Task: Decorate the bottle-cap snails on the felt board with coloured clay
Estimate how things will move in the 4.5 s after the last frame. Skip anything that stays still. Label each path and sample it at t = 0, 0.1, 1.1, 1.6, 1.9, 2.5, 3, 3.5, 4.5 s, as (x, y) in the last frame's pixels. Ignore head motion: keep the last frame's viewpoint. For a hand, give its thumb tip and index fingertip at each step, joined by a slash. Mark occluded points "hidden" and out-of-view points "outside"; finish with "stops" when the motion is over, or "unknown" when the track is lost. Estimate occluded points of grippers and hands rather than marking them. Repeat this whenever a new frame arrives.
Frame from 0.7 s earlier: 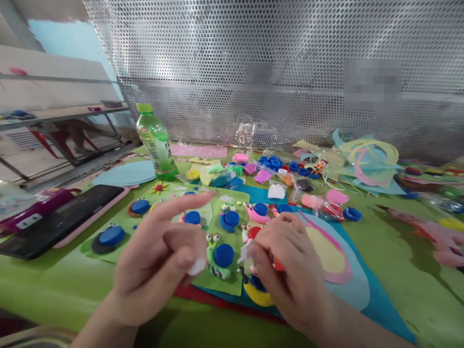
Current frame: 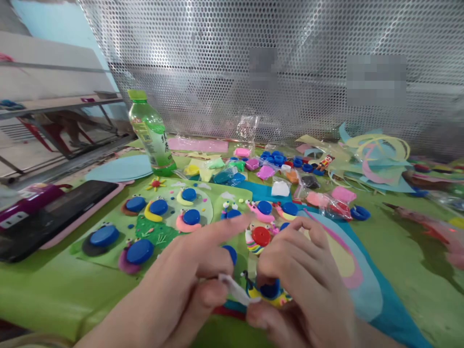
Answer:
small piece of white clay: (234, 288) (238, 290) (229, 284) hidden hidden hidden (226, 264) (224, 243) (217, 232)
right hand: (246, 297)/(263, 289) (230, 303)/(263, 291) (240, 274)/(248, 298) (251, 264)/(254, 293) (246, 259)/(249, 291) (217, 292)/(244, 284) (209, 281)/(247, 279) (211, 277)/(245, 262) (217, 276)/(238, 232)

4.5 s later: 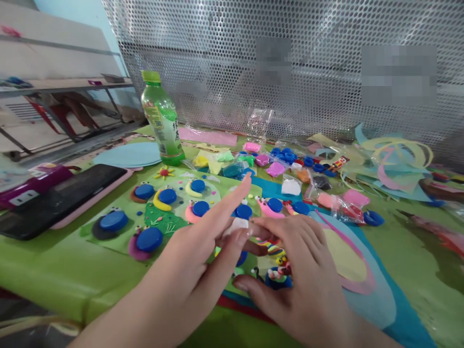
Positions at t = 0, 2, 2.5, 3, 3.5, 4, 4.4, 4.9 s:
small piece of white clay: (237, 226) hidden hidden (204, 182) (243, 183) (265, 201) (284, 218) (275, 208)
left hand: (244, 232)/(252, 180) (191, 207)/(183, 220) (190, 206)/(178, 221) (213, 189)/(196, 190) (247, 187)/(259, 173) (280, 220)/(286, 222) (279, 217)/(295, 202) (275, 212)/(287, 203)

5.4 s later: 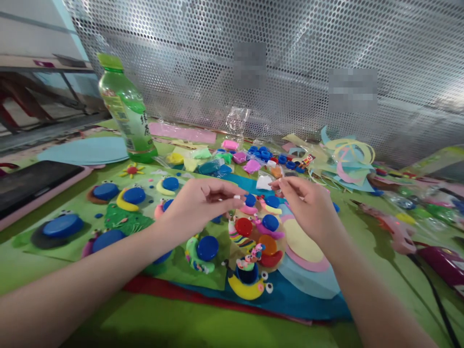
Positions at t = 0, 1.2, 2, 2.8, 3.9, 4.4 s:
plastic bag of light pink clay: (296, 194) (296, 194) (296, 194) (293, 191) (266, 195) (264, 199)
left hand: (242, 201)/(245, 196) (236, 188)/(240, 190) (226, 183)/(231, 185) (230, 175)/(236, 182) (236, 202)/(238, 201) (238, 202)/(241, 211)
right hand: (281, 182)/(273, 189) (265, 188)/(266, 175) (304, 177)/(297, 169) (293, 195)/(294, 187) (275, 197)/(267, 186) (275, 201)/(261, 193)

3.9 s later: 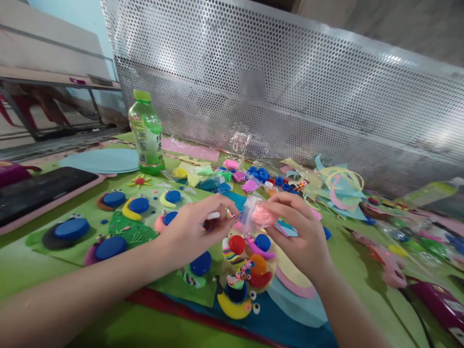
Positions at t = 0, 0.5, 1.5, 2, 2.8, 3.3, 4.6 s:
plastic bag of light pink clay: (260, 215) (257, 219) (251, 223) (245, 226) (241, 220) (248, 256) (248, 235)
left hand: (232, 219)/(235, 218) (235, 219)/(237, 228) (244, 226)/(237, 239) (247, 241)/(245, 256) (234, 245)/(249, 238) (233, 269)/(238, 260) (234, 237)/(241, 233)
right hand: (267, 218)/(260, 207) (268, 221)/(255, 213) (270, 251)/(258, 210) (253, 240)/(258, 256) (266, 234)/(264, 249) (302, 261)/(275, 224) (254, 239)/(249, 213)

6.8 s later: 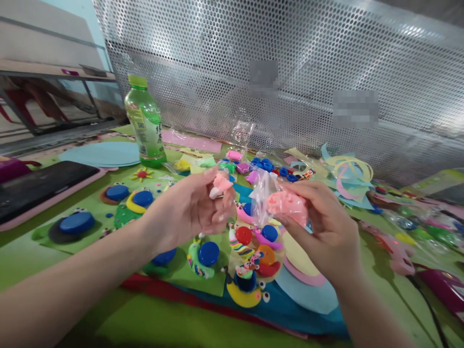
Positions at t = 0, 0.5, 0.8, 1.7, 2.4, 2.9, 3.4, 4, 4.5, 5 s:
plastic bag of light pink clay: (283, 204) (295, 201) (308, 204) hidden (320, 216) stops
small lump of light pink clay: (223, 182) (219, 199) (226, 198) (253, 220) (243, 225) (255, 225) (249, 217) (263, 233) (260, 234) (271, 223)
left hand: (228, 180)/(218, 194) (227, 188)/(233, 189) (232, 189)/(233, 186) (253, 220)/(244, 186) (261, 228)/(241, 191) (266, 231)/(253, 193) (246, 200)/(232, 178) (254, 218)/(239, 184) (261, 237)/(240, 182) (248, 212)/(237, 177)
right hand: (277, 211)/(281, 186) (289, 199)/(287, 199) (292, 199)/(301, 197) (273, 224)/(268, 225) (265, 229)/(248, 223) (262, 221)/(256, 200) (283, 215)/(282, 194) (275, 225)/(258, 217) (263, 227)/(250, 227) (274, 223)/(298, 167)

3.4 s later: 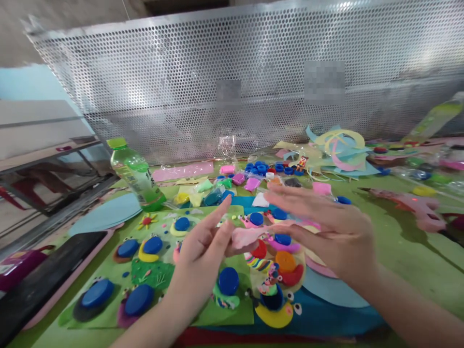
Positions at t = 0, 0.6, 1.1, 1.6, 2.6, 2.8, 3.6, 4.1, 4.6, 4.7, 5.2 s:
small lump of light pink clay: (248, 236) (266, 248) (264, 249) (269, 236) (260, 246) (262, 251) (232, 232) (245, 239) (243, 239) (249, 239) (258, 238)
left hand: (239, 222)/(226, 198) (253, 235)/(234, 202) (265, 253)/(234, 201) (242, 235)/(228, 198) (244, 222)/(259, 215) (245, 237)/(245, 207) (252, 236)/(257, 227) (243, 234)/(255, 253) (260, 240)/(259, 219) (262, 248)/(244, 206) (259, 240)/(265, 216)
right hand: (278, 223)/(267, 206) (272, 238)/(251, 238) (263, 243)/(250, 247) (273, 235)/(274, 175) (265, 251)/(250, 243) (272, 247)/(258, 248) (267, 255)/(244, 207) (252, 264)/(241, 221) (252, 262)/(238, 229) (254, 260)/(241, 234) (268, 233)/(260, 238)

